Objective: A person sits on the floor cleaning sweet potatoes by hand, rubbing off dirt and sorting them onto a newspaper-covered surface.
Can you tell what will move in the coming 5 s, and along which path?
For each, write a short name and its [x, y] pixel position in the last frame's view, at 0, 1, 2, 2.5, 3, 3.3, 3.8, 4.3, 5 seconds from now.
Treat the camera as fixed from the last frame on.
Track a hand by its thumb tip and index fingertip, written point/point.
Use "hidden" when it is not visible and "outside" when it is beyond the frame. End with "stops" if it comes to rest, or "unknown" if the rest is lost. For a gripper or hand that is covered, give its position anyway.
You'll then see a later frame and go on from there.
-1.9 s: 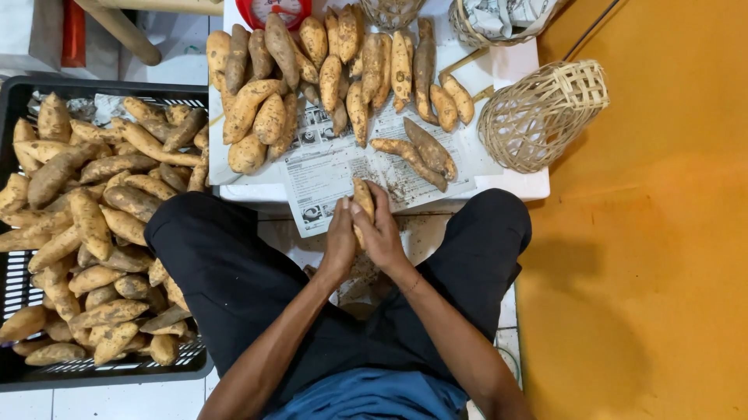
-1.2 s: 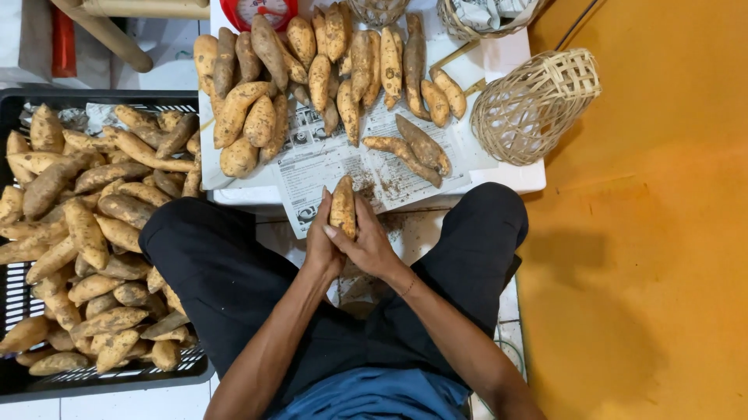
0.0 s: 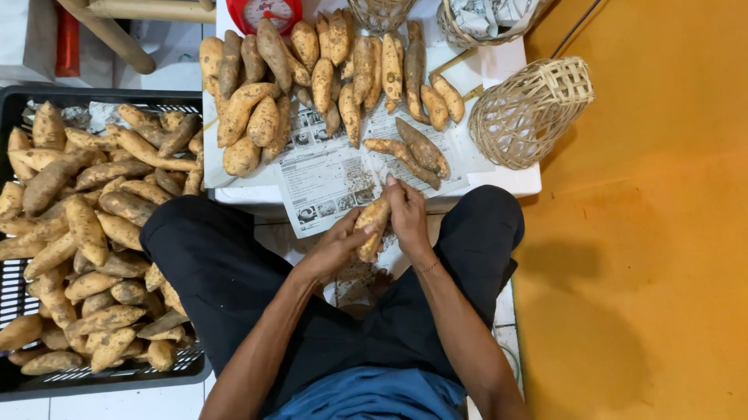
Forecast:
tan sweet potato with dirt specks: [372, 226] [350, 209] [350, 253] [350, 216] [344, 260] [361, 231] [379, 198] [346, 274] [350, 252]
left hand: [373, 220]/[380, 215] [320, 189]/[340, 201] [381, 235]/[343, 253] [299, 188]/[330, 215] [383, 234]/[350, 254] [364, 184]/[373, 226] [359, 199]/[358, 224] [341, 223]/[320, 252] [377, 214]/[347, 239]
right hand: [389, 177]/[382, 206] [364, 218]/[355, 190] [344, 286]/[345, 269] [345, 224]/[356, 211] [334, 307]/[334, 293] [342, 263]/[342, 226] [362, 218]/[372, 214] [347, 321]/[357, 304] [343, 280]/[352, 270]

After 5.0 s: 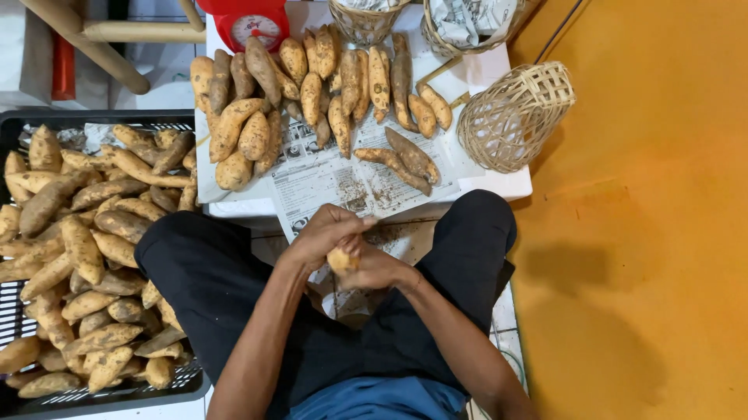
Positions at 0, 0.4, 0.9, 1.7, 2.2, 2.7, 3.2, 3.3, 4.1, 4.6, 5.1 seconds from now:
tan sweet potato with dirt specks: [344, 258] [346, 248] [375, 190] [366, 227] [359, 223] [359, 240] [354, 243] [342, 234] [353, 209] [371, 230] [369, 237]
left hand: [370, 219]/[341, 245] [347, 193]/[324, 234] [369, 239]/[376, 227] [338, 211]/[364, 229] [333, 207]/[353, 212] [342, 211]/[366, 227] [342, 207]/[371, 233] [340, 207]/[368, 234] [334, 209]/[352, 233] [356, 220]/[374, 246] [358, 224]/[372, 252]
right hand: [338, 286]/[347, 276] [347, 293]/[351, 278] [362, 218]/[369, 214] [359, 198]/[356, 208] [338, 212]/[349, 195] [360, 195]/[354, 182] [377, 189]/[363, 206] [375, 192]/[365, 207] [339, 217]/[353, 180] [389, 187]/[375, 207] [377, 192]/[372, 208]

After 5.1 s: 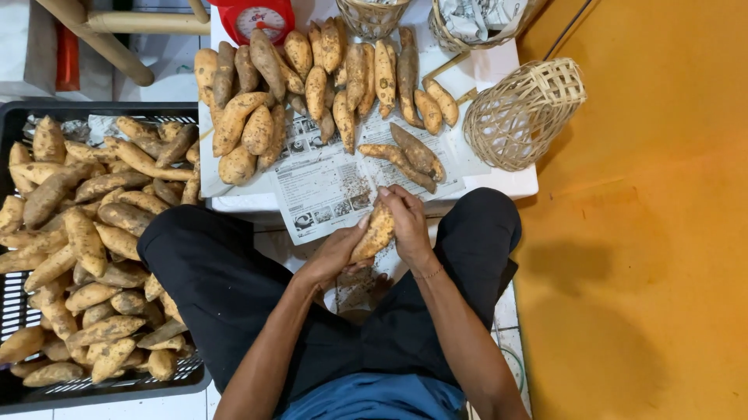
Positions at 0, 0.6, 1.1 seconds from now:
tan sweet potato with dirt specks: [374, 232] [346, 210] [337, 215]
left hand: [363, 219]/[377, 247] [335, 205]/[354, 200] [314, 191]/[349, 200]
right hand: [383, 187]/[377, 203] [375, 204]/[373, 185] [354, 207]/[353, 196]

